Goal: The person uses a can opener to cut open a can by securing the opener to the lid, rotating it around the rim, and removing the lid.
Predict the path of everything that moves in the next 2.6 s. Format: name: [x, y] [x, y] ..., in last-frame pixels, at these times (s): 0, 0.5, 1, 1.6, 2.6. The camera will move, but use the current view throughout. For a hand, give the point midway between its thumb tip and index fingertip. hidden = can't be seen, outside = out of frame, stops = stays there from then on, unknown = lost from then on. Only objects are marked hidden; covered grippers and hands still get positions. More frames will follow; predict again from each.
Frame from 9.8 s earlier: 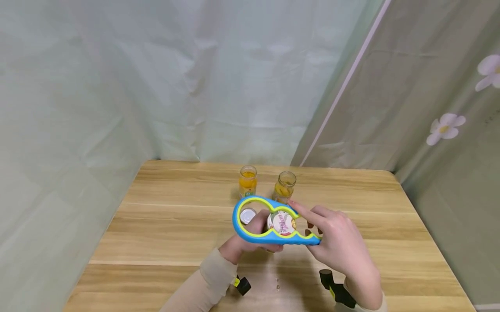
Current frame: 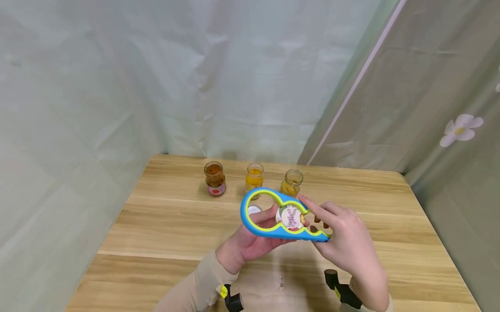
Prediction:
blue and green jar opener: [283, 216] [283, 216] [283, 217] [283, 218] [300, 201]
white jar lid with pink print: [291, 217] [290, 217] [290, 218] [291, 220] [232, 184]
left hand: [281, 206] [281, 206] [279, 208] [280, 209] [229, 185]
right hand: [296, 218] [297, 218] [297, 218] [298, 219] [317, 205]

